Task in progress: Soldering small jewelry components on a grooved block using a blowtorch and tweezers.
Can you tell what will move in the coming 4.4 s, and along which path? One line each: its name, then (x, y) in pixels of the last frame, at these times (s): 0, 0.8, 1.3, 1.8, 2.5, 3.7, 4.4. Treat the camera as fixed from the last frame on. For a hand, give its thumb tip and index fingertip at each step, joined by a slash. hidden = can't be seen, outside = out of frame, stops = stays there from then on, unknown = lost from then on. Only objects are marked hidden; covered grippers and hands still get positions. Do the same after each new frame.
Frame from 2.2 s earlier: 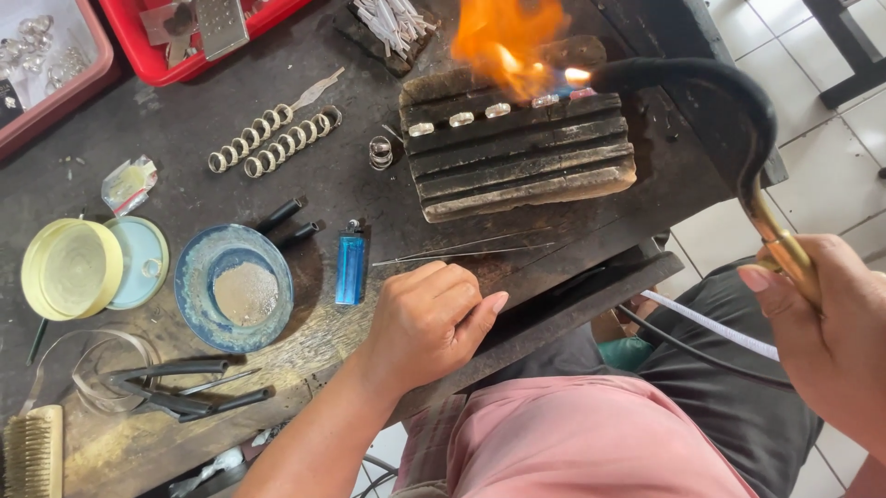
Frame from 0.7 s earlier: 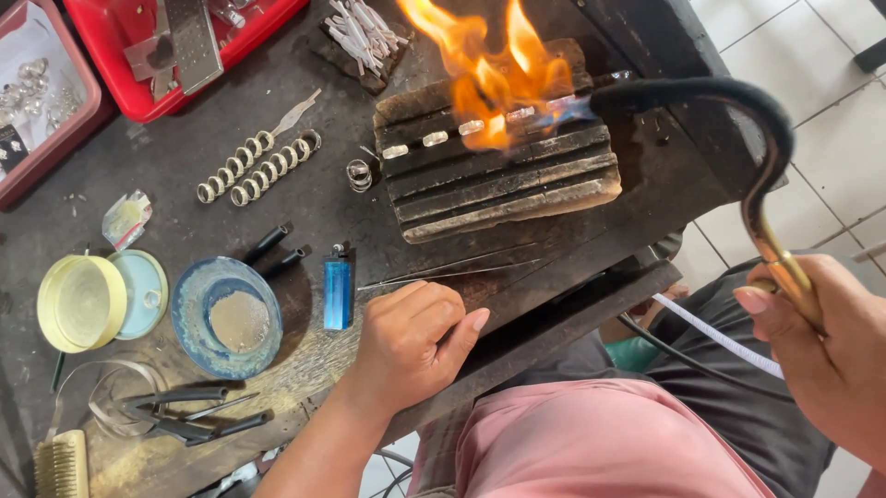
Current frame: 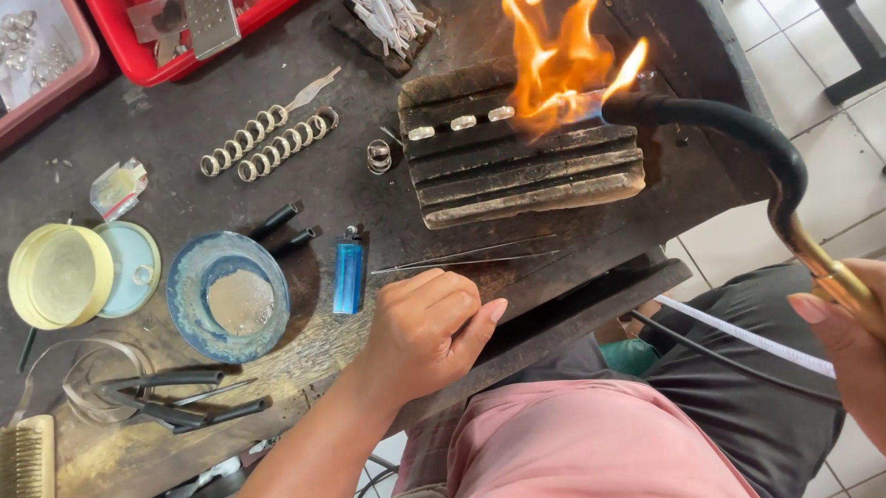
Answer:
blowtorch with curved black neck and brass handle: (789, 187) (694, 178) (832, 129) (860, 140) (885, 190) (738, 162) (867, 29)
right hand: (803, 298)/(823, 273) (799, 260)/(825, 252) (813, 267)/(826, 268) (804, 282)/(802, 275) (814, 292)/(814, 285) (766, 273)/(779, 263) (839, 307)/(843, 284)

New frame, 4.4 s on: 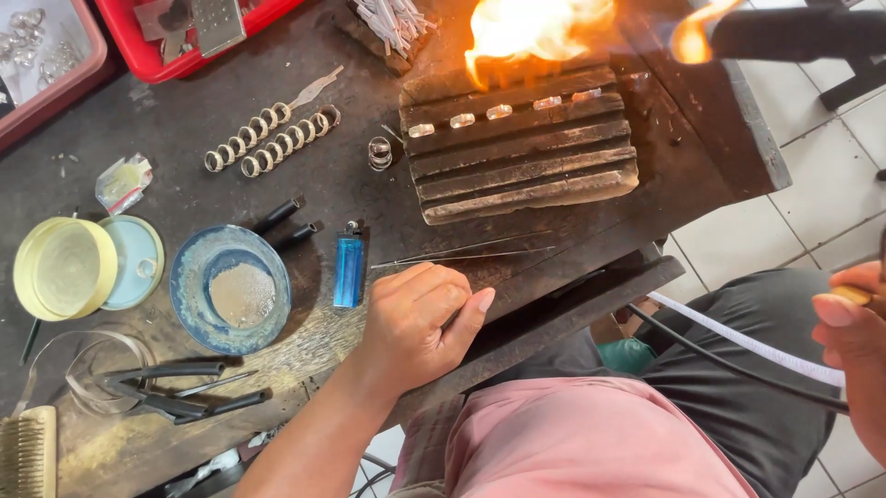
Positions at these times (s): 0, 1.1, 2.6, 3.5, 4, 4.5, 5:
blowtorch with curved black neck and brass handle: (851, 33) (822, 145) (825, 158) (789, 190) (720, 192) (764, 180) (814, 167)
long metal tweezers: (464, 253) (464, 253) (460, 264) (466, 270) (464, 271) (436, 277) (452, 294)
left hand: (486, 290)/(457, 318) (485, 290)/(458, 318) (454, 266)/(450, 271) (438, 291)/(427, 283) (438, 295)/(429, 283) (433, 285)/(427, 272) (473, 289)/(470, 268)
right hand: (825, 303)/(830, 281) (773, 280)/(774, 284) (777, 288)/(778, 284) (810, 290)/(831, 273) (783, 287)/(803, 268) unknown

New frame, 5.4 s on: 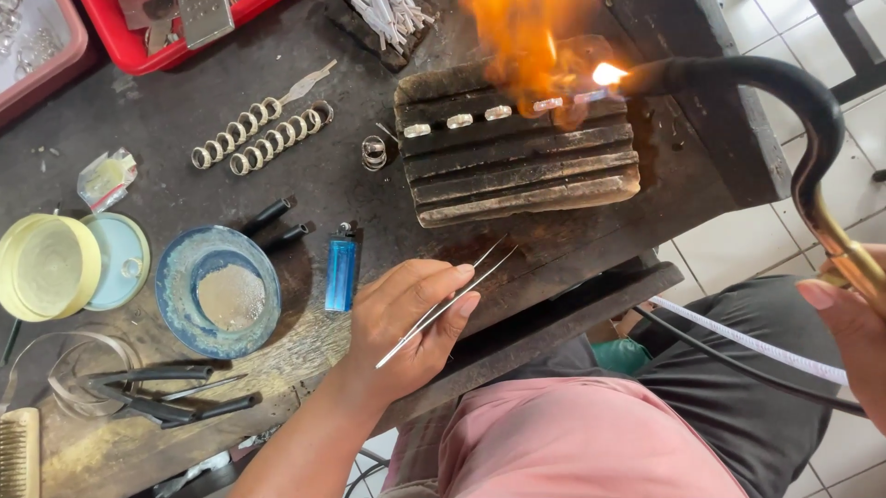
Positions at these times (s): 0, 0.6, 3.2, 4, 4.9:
blowtorch with curved black neck and brass handle: (818, 158) (830, 163) hidden (823, 115) (778, 129)
left hand: (471, 298)/(468, 276) (470, 297)/(466, 276) (468, 298)/(463, 279) (459, 319)/(452, 289) (447, 316)/(434, 282)
right hand: (812, 280)/(831, 263) (832, 293)/(836, 301) unknown

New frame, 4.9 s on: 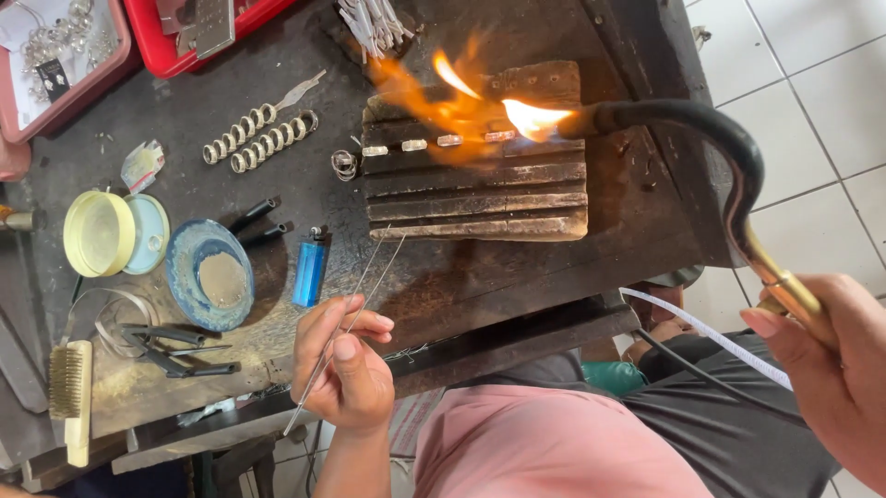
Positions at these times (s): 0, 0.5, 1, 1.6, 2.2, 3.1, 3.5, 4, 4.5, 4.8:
blowtorch with curved black neck and brass handle: (746, 187) (739, 172) (712, 175) (851, 176) (669, 181) (669, 173) (681, 171) (694, 197) (682, 229) (635, 232)
long metal tweezers: (341, 332) (344, 330) (345, 329) (337, 335) (368, 296) (428, 252) (428, 265) (293, 273) (309, 284) (311, 285)
left hand: (344, 339)/(345, 306) (344, 342)/(343, 308) (344, 342)/(344, 309) (340, 344)/(340, 312) (380, 310)/(370, 279) (448, 253)/(423, 228) (444, 266)/(416, 243) (309, 276)/(291, 252) (325, 287)/(307, 265) (326, 289)/(307, 267)
right hand: (756, 316)/(768, 310) (747, 306)/(756, 300) (734, 303)/(750, 293) (767, 315)/(782, 299) (668, 314)/(690, 310) (654, 318)/(691, 335) (663, 318)/(691, 331) (660, 337)/(667, 354) (635, 361)/(660, 365) (617, 357)/(650, 365)

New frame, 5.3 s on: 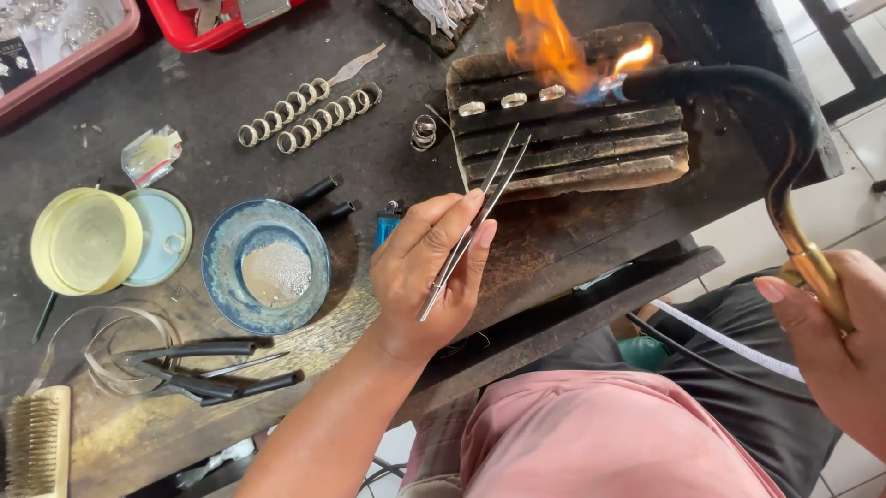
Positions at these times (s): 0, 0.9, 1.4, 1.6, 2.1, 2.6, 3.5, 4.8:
blowtorch with curved black neck and brass handle: (797, 159) (805, 170) (790, 145) (781, 151) (741, 144) (798, 147) (745, 72) (798, 159)
right hand: (764, 286)/(783, 292) (766, 271)/(779, 271) (762, 277)/(768, 291) (757, 278)/(772, 299) (745, 265)/(776, 272) (762, 276)/(773, 291) (744, 268)/(765, 279) (767, 283)/(789, 289)

